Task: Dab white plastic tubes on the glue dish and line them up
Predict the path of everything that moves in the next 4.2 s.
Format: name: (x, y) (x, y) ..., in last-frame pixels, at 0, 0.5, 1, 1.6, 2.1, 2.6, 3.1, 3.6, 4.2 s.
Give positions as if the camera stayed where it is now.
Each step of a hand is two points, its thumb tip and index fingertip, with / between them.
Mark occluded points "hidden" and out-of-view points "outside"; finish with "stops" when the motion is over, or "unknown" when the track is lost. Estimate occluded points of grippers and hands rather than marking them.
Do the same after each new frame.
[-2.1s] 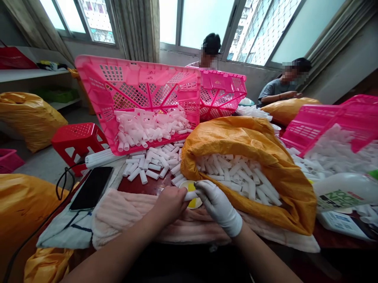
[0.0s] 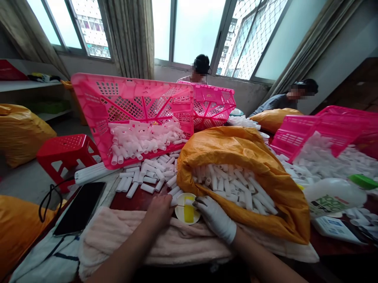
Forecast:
white plastic tube: (191, 203) (190, 208) (191, 200) (192, 227) (203, 234) hidden hidden hidden hidden
white plastic tube: hidden hidden hidden hidden hidden (149, 188) (174, 202) stops
white plastic tube: hidden hidden hidden hidden hidden hidden (204, 175) (191, 199) (189, 208)
left hand: (173, 205)/(170, 205) (173, 204)/(170, 203) (172, 202)/(172, 201) (198, 237)/(193, 236) (189, 228)/(191, 222) (145, 192)/(147, 189) (172, 206)/(171, 205) stops
right hand: (197, 204)/(189, 201) (197, 212)/(192, 207) (200, 203)/(198, 194) (195, 215)/(195, 225) (224, 232)/(218, 228) (282, 246)/(275, 232) (203, 179)/(204, 178) (197, 202)/(189, 196) (196, 212)/(190, 208)

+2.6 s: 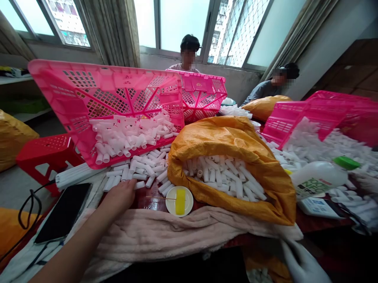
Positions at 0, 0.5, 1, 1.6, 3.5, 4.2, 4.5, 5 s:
white plastic tube: (138, 186) (166, 196) (167, 196) (168, 195) hidden hidden hidden hidden
white plastic tube: hidden (194, 167) (182, 192) (180, 202) hidden hidden hidden hidden
white plastic tube: hidden hidden hidden hidden hidden (212, 176) (194, 188) (182, 196)
left hand: (134, 190)/(137, 187) (163, 201)/(163, 200) (162, 201)/(163, 201) (163, 201)/(163, 201) (160, 179)/(159, 179) (159, 201)/(163, 198) (162, 202)/(162, 201) (162, 203)/(161, 203)
right hand: (269, 229)/(263, 217) (193, 172)/(195, 170) (188, 195)/(180, 190) (188, 205)/(181, 201) (276, 245)/(271, 241) (209, 180)/(207, 171) (198, 186)/(190, 186) (189, 196)/(181, 197)

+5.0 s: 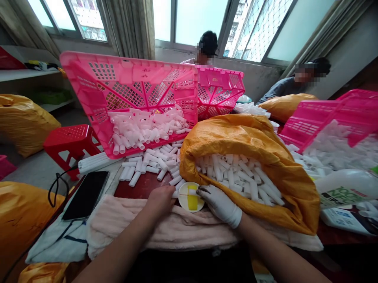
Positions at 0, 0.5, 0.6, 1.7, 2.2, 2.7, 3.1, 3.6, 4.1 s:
white plastic tube: (194, 193) (193, 200) (193, 202) (198, 197) (200, 214) hidden hidden hidden hidden
white plastic tube: hidden hidden hidden hidden hidden hidden hidden (206, 180) (194, 192)
left hand: (174, 198)/(173, 197) (174, 197)/(173, 197) (175, 196)/(173, 196) (193, 204)/(188, 203) (203, 218)/(198, 216) (172, 183)/(179, 182) (171, 182)/(175, 181) (178, 192)/(175, 189) (179, 192)/(175, 189)
right hand: (201, 193)/(194, 193) (201, 203)/(195, 200) (201, 207)/(193, 203) (209, 198)/(207, 189) (201, 199)/(201, 210) (282, 244)/(276, 236) (250, 199)/(241, 192) (208, 181)/(203, 174) (203, 195)/(195, 191)

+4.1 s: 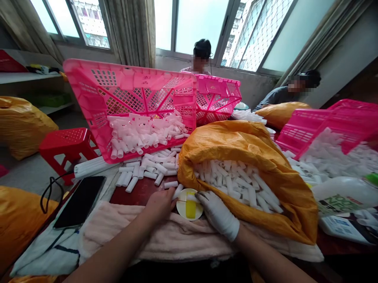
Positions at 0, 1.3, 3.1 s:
white plastic tube: (193, 198) (198, 210) hidden
left hand: (178, 198)/(174, 195) (195, 216)/(190, 211) (178, 202)/(175, 200)
right hand: (202, 201)/(194, 197) (203, 199)/(203, 205) (199, 190)/(194, 187)

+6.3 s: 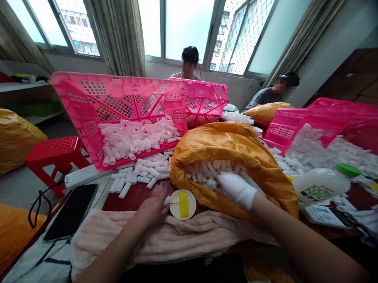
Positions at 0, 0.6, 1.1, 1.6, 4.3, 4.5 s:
white plastic tube: hidden (185, 199) (185, 204) (189, 216) hidden hidden
white plastic tube: hidden hidden hidden hidden (162, 191) (168, 202)
left hand: (169, 205)/(165, 204) (171, 201)/(166, 198) (171, 200)/(166, 198) (171, 201)/(165, 199) (162, 192)/(161, 192) (168, 205)/(167, 205)

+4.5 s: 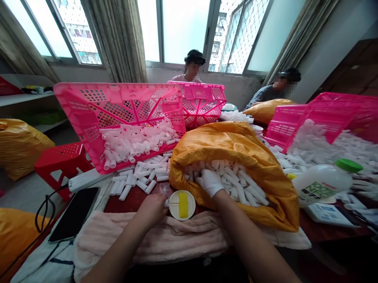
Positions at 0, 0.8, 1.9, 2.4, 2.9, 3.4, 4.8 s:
white plastic tube: hidden (206, 184) (194, 194) (190, 206) (196, 204) (191, 191) (185, 193)
right hand: (197, 174)/(198, 171) (209, 179)/(213, 182) (199, 194)/(195, 192) (196, 204)/(193, 199) (200, 203)/(198, 198) (197, 190)/(197, 185) (190, 194)/(187, 189)

